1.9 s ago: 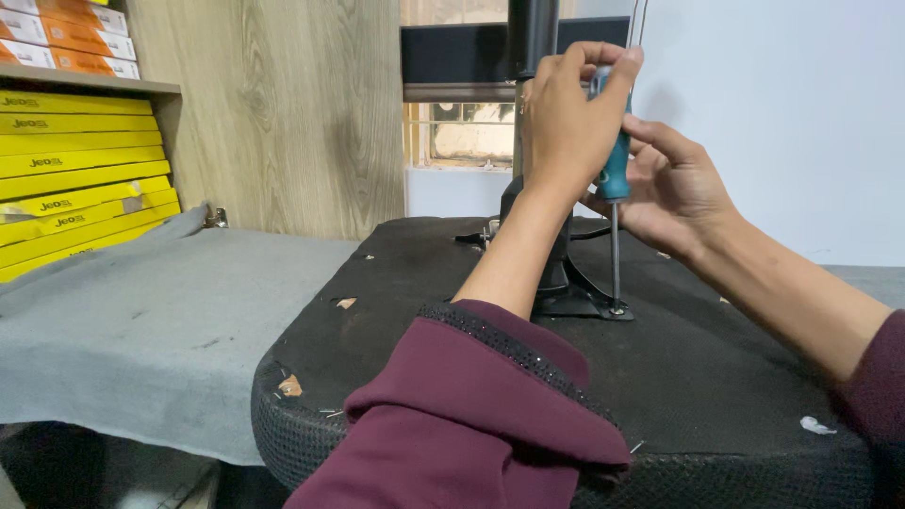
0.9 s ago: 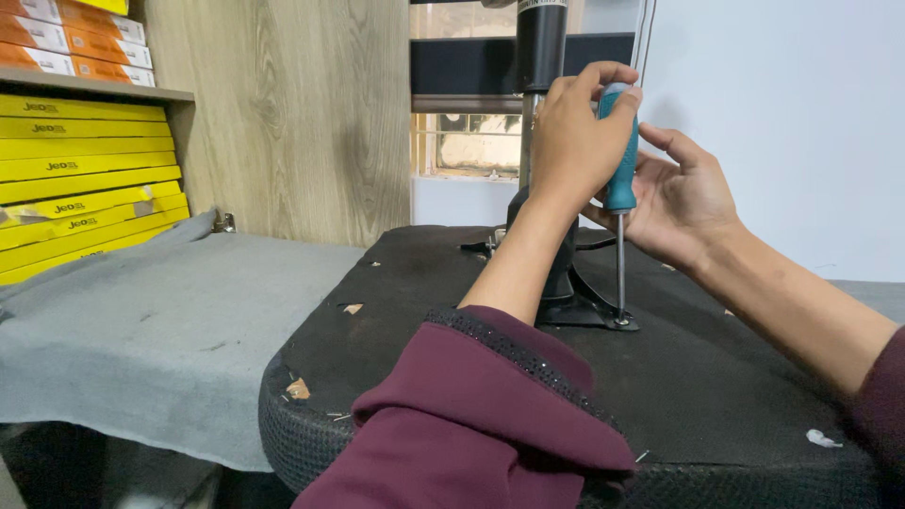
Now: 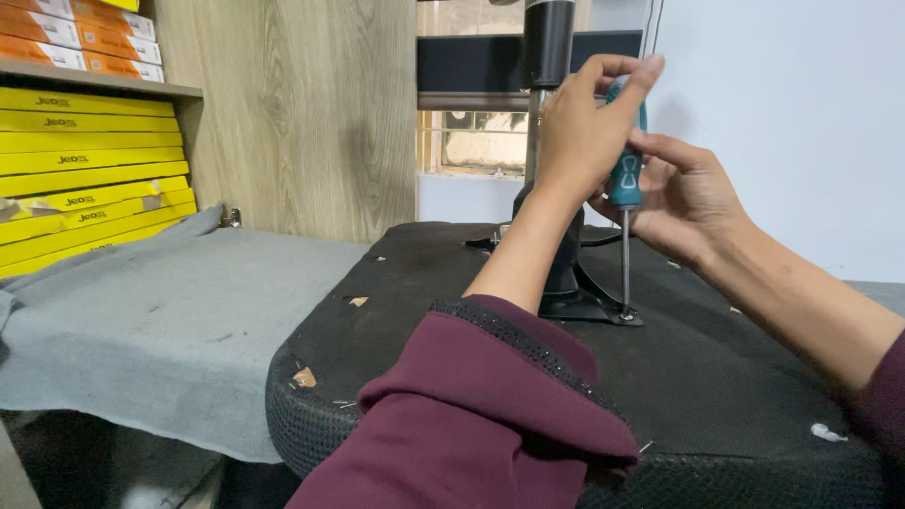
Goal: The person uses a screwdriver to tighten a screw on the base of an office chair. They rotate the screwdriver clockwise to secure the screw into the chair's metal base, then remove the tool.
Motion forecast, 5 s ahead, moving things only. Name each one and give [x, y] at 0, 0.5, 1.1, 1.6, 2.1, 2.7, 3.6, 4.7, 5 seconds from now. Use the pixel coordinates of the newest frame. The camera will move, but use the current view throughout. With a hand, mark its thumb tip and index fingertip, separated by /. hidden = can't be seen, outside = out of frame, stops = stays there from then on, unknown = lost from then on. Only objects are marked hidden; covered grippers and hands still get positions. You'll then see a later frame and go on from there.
left hand: [641, 77]/[630, 78] [646, 80]/[630, 64] [648, 83]/[631, 69] [638, 77]/[625, 75] [616, 93]/[632, 72] [626, 81]/[630, 77] [619, 90]/[632, 72] [644, 84]/[624, 79] [626, 92]/[629, 71]
right hand: [635, 131]/[613, 135] [635, 121]/[609, 143] [642, 127]/[608, 129] [640, 128]/[597, 146] [652, 125]/[608, 139] [655, 115]/[607, 135] [659, 113]/[606, 131] [656, 129]/[604, 142] [650, 128]/[613, 130]

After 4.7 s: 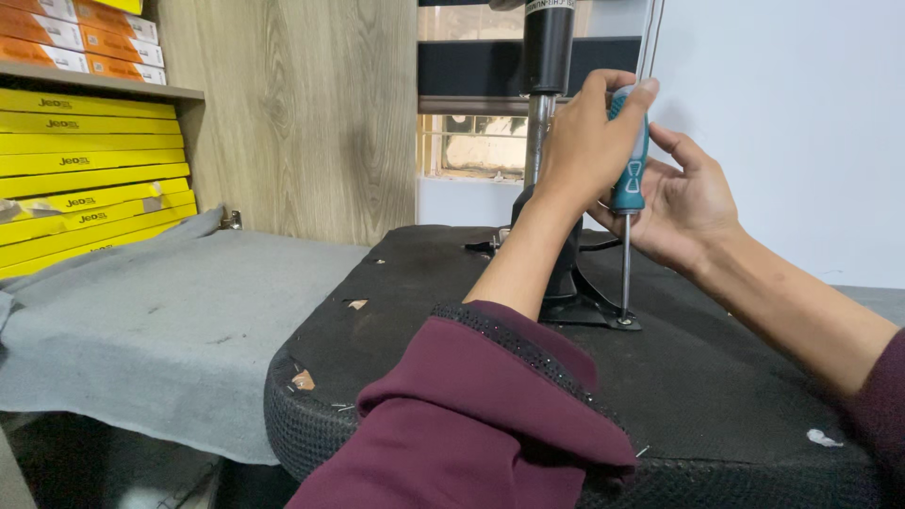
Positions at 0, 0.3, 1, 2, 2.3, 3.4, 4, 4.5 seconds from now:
left hand: [645, 89]/[625, 84] [628, 97]/[630, 76] [622, 105]/[616, 86] [618, 111]/[617, 72] [640, 98]/[619, 91] [632, 94]/[636, 74] [626, 101]/[637, 79] [635, 96]/[629, 81]

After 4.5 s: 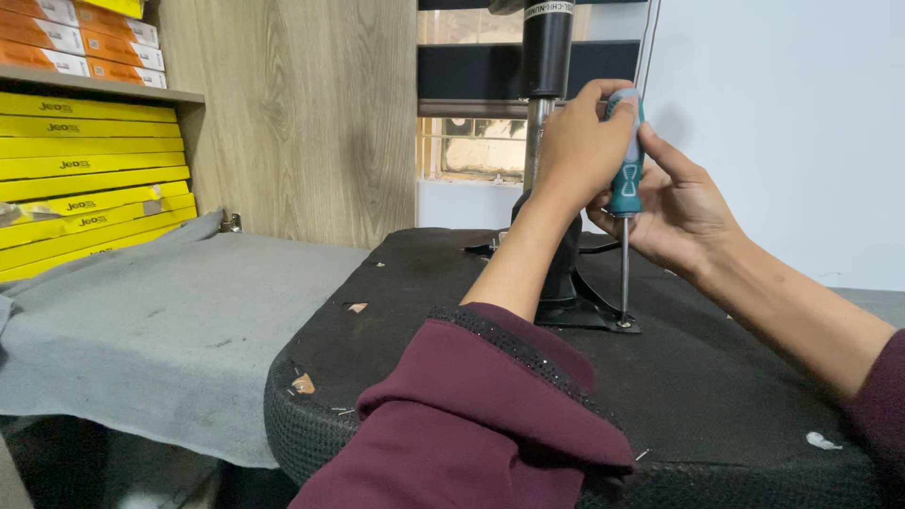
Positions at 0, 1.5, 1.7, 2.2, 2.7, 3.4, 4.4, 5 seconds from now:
left hand: [632, 99]/[626, 84] [638, 98]/[623, 84] [617, 105]/[623, 93] [619, 101]/[622, 81] [623, 96]/[624, 82] [616, 104]/[615, 83] [631, 86]/[606, 66] [613, 107]/[618, 87]
right hand: [645, 131]/[604, 148] [644, 130]/[601, 155] [653, 124]/[601, 156] [651, 119]/[599, 148] [654, 122]/[597, 150] [641, 132]/[592, 149] [652, 111]/[597, 147] [648, 130]/[597, 147]

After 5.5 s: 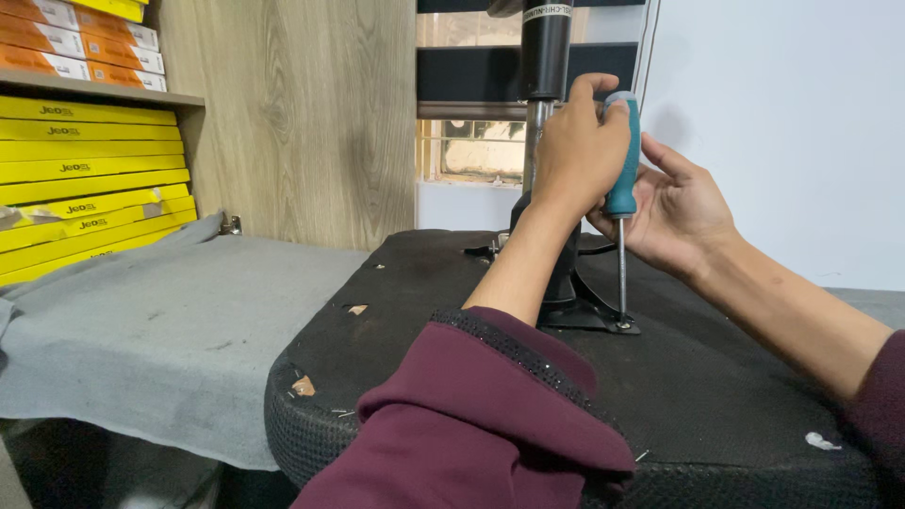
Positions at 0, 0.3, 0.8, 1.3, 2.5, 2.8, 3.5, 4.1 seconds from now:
left hand: [616, 107]/[608, 85] [629, 99]/[618, 90] [633, 92]/[602, 65] [623, 87]/[604, 59] [616, 111]/[604, 79] [623, 99]/[602, 75] [628, 92]/[601, 79] [639, 89]/[593, 66]

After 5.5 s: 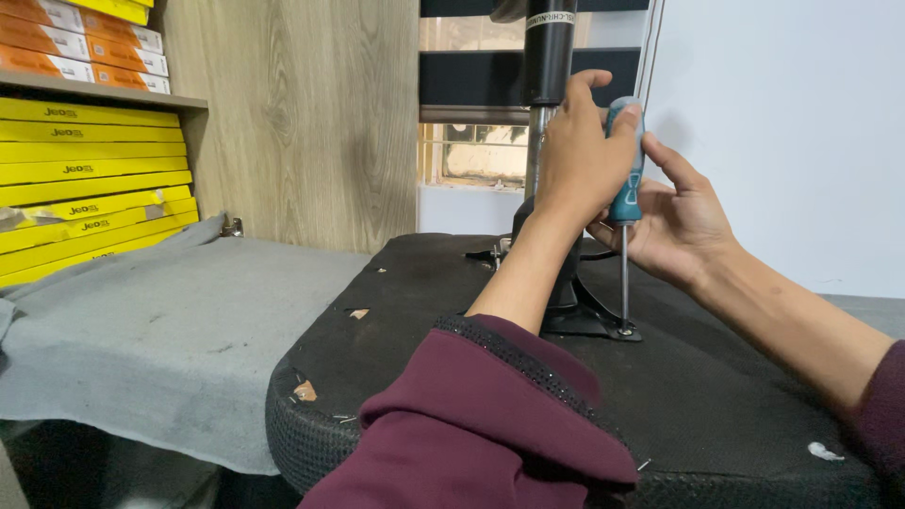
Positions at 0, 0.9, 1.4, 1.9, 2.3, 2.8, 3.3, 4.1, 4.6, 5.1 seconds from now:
left hand: [633, 109]/[601, 74] [642, 100]/[604, 72] [634, 106]/[599, 82] [631, 113]/[601, 77] [641, 103]/[593, 70] [641, 102]/[598, 72] [629, 100]/[604, 72] [632, 97]/[599, 76] [632, 96]/[598, 73] [645, 90]/[597, 65]
right hand: [650, 139]/[594, 175] [652, 141]/[600, 165] [644, 147]/[602, 157] [647, 140]/[595, 165] [646, 139]/[598, 160] [645, 141]/[595, 162] [643, 148]/[603, 158] [644, 140]/[587, 166] [649, 137]/[595, 166] [645, 136]/[597, 154]

